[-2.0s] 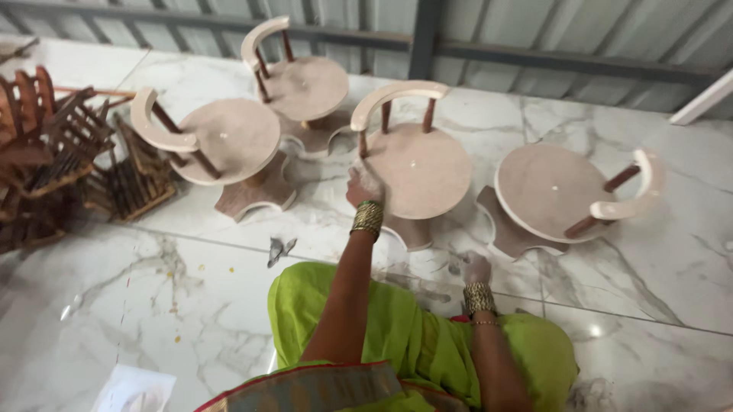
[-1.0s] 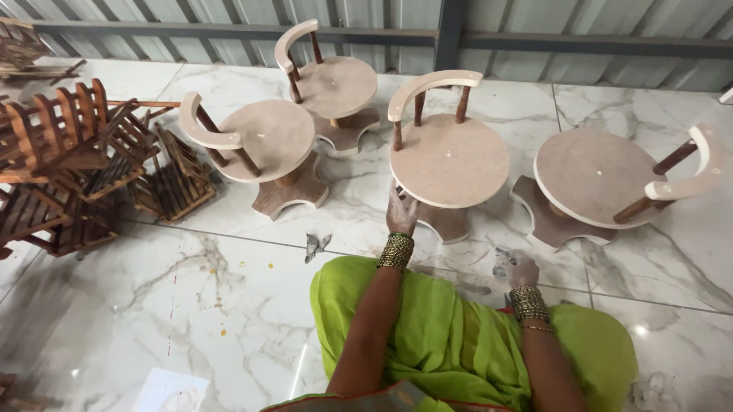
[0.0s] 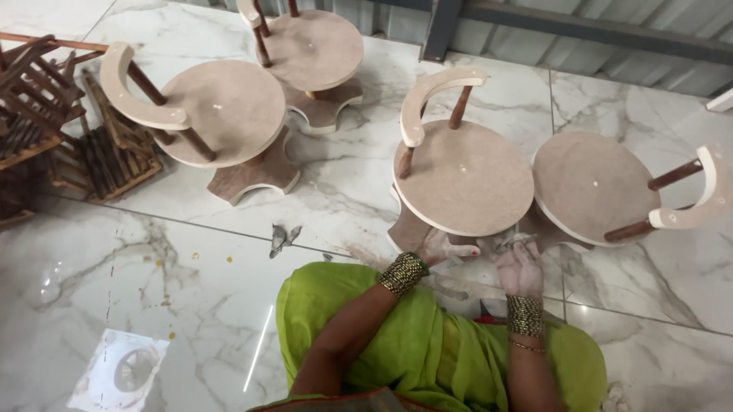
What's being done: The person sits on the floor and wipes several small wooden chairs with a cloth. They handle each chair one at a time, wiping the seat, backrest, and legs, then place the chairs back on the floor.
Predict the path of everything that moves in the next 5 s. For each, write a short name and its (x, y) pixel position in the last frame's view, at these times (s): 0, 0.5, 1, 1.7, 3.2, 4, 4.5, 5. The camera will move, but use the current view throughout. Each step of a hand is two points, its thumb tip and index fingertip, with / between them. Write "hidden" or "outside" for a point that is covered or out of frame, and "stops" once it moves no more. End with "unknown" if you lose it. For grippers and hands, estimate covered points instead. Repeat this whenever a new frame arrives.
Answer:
small wooden chair with round seat: (463, 176) (445, 170) (393, 166) (370, 166) hidden hidden hidden (410, 179)
small grey cloth: (506, 243) (467, 214) (476, 190) (481, 207) hidden (491, 230) (490, 239) (488, 240)
left hand: (478, 254)/(469, 214) (428, 171)/(425, 162) (388, 158)/(392, 151) (363, 165)/(368, 156) unknown
right hand: (514, 240)/(518, 231) (473, 214)/(471, 209) (486, 192)/(488, 174) (474, 208)/(475, 198) (502, 210)/(500, 204) (492, 221)/(497, 215) (492, 230)/(499, 223) (487, 229)/(496, 220)

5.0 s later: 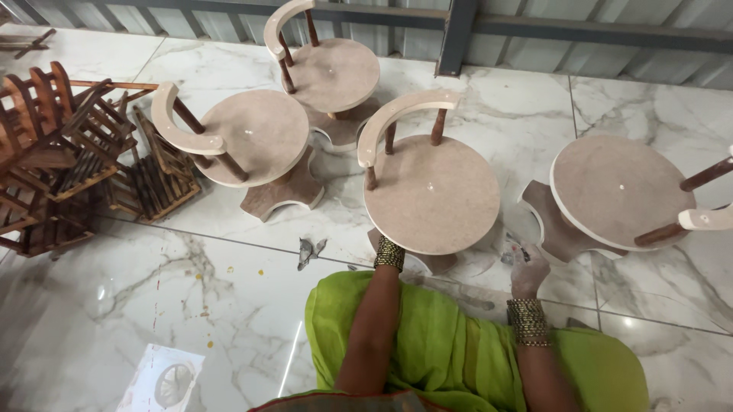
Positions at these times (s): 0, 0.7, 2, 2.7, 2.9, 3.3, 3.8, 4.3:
small wooden chair with round seat: (431, 192) (430, 191) (362, 124) stops
small wooden chair with darker round seat: (621, 192) (621, 192) (621, 192) (599, 192) (550, 191) (516, 212) stops
small grey cloth: (513, 251) (570, 271) (559, 269) (546, 270) (547, 268) (568, 273) stops
left hand: (386, 190)/(408, 181) (403, 212)/(404, 201) (363, 148)/(373, 149) (542, 181)/(527, 178) (501, 209)/(487, 203) (508, 253)/(509, 259) (482, 168)/(459, 160) (495, 237)/(469, 228)
right hand: (512, 239)/(521, 230) (572, 258)/(581, 248) (562, 257)/(567, 250) (547, 255)/(545, 248) (550, 255)/(548, 250) (576, 260)/(576, 253) (575, 251)/(576, 247) (580, 258)/(580, 250)

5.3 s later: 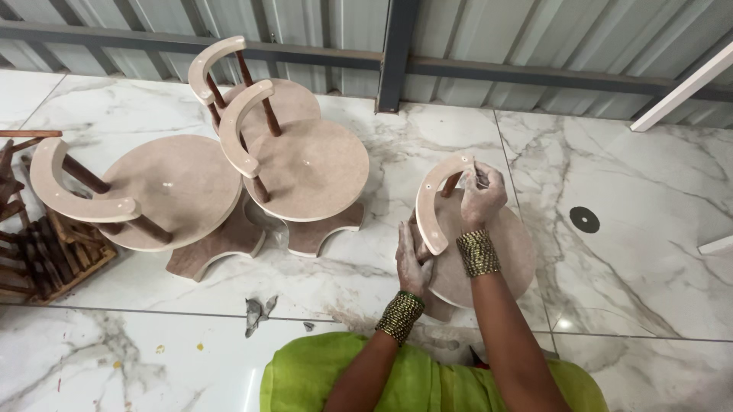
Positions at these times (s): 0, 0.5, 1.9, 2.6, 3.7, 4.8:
small grey cloth: (475, 176) (450, 212) (455, 221) hidden (517, 261) hidden
left hand: (429, 258)/(405, 224) (430, 251)/(403, 218) (438, 247)/(412, 213) (448, 249)/(435, 216) (447, 259)/(403, 212) (405, 179)/(404, 149)
right hand: (469, 164)/(478, 158) (442, 213)/(440, 206) (463, 228)/(451, 222) (442, 209)/(431, 210) (516, 265)/(511, 251) (502, 249)/(518, 234)

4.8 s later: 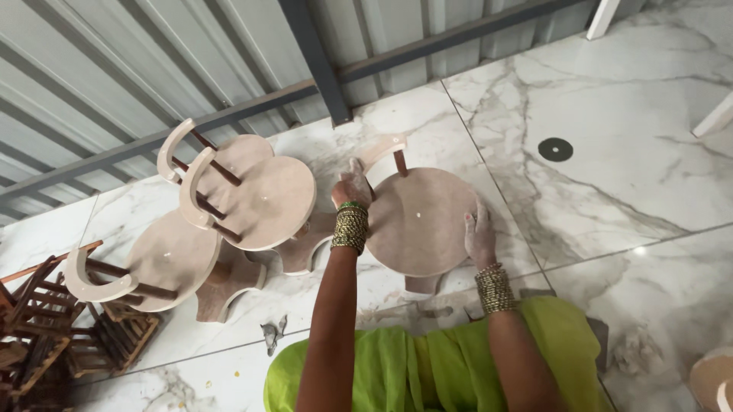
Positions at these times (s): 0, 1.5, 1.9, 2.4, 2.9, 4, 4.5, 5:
small wooden chair with darker round seat: (419, 219) (424, 217) (426, 219) (425, 218) (421, 218) (374, 228) (361, 229) (361, 229)
small grey cloth: hidden hidden hidden hidden hidden hidden (463, 192) (414, 152)
left hand: (358, 177)/(349, 151) (388, 197)/(354, 170) (420, 258)/(406, 232) (507, 224)/(481, 187) (465, 231)/(455, 217) (343, 233)/(337, 234) (335, 248)/(335, 245) (338, 248)/(327, 244)
right hand: (464, 207)/(476, 187) (478, 195)/(471, 193) (458, 168)/(455, 172) (448, 203)/(454, 202) (453, 203)/(460, 195) (390, 221)/(396, 216) (453, 180)/(444, 163) (406, 154)/(408, 146)

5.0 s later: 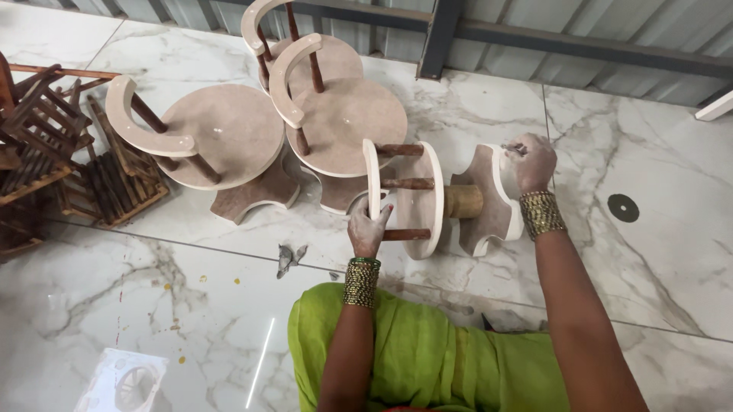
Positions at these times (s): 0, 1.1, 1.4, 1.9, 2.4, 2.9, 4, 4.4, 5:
small wooden chair with darker round seat: (424, 198) (426, 198) (426, 200) (429, 196) (428, 197) (428, 197) (443, 190) (429, 196) (397, 203)
small grey cloth: (514, 149) (504, 150) (529, 207) (523, 221) (523, 230) (511, 154) (514, 222) (486, 255) (502, 180)
left hand: (392, 206)/(381, 196) (387, 207)/(374, 194) (384, 205)/(371, 192) (389, 205)/(376, 196) (390, 203)/(378, 196) (394, 197)/(378, 184) (396, 210)/(391, 190) (360, 210)/(364, 186) (335, 218)/(336, 199)
right hand: (504, 147)/(512, 140) (495, 148)/(497, 142) (519, 211)/(527, 202) (524, 224)/(521, 218) (521, 231)/(524, 227) (508, 148)/(508, 147) (517, 214)/(522, 209) (489, 251)/(493, 244) (504, 175)/(505, 172)

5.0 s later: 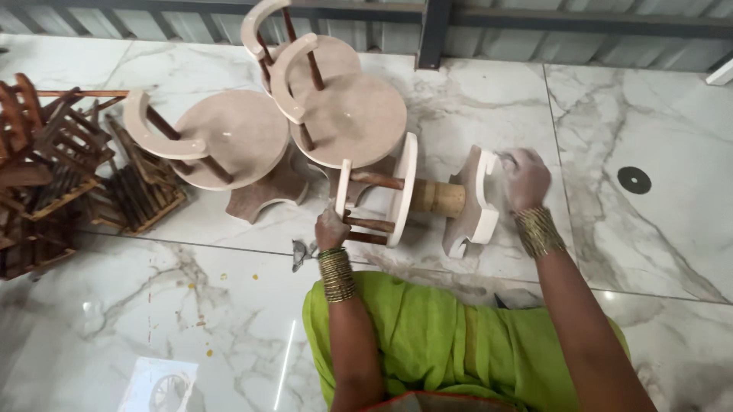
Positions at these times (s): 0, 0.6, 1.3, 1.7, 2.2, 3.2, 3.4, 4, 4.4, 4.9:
small wooden chair with darker round seat: (403, 192) (405, 194) (407, 194) (408, 194) (407, 196) (408, 197) (409, 200) (421, 181) stops
small grey cloth: (505, 160) (478, 195) (492, 225) (511, 228) (510, 142) (480, 159) (489, 162) (511, 180) (511, 139) (497, 154)
left hand: (343, 211)/(343, 193) (358, 186)/(346, 191) (362, 183)/(350, 186) (362, 185)/(350, 188) (361, 188)/(350, 189) (364, 190)/(351, 187) (362, 189)/(353, 191) (385, 186)/(379, 186) stops
right hand: (507, 156)/(507, 153) (479, 193)/(476, 189) (496, 232)/(487, 226) (507, 234)/(504, 227) (506, 141)/(505, 136) (463, 159)/(484, 158) (473, 161)/(485, 158) (515, 181)/(512, 175) (517, 139)/(508, 135) (493, 159)/(489, 155)

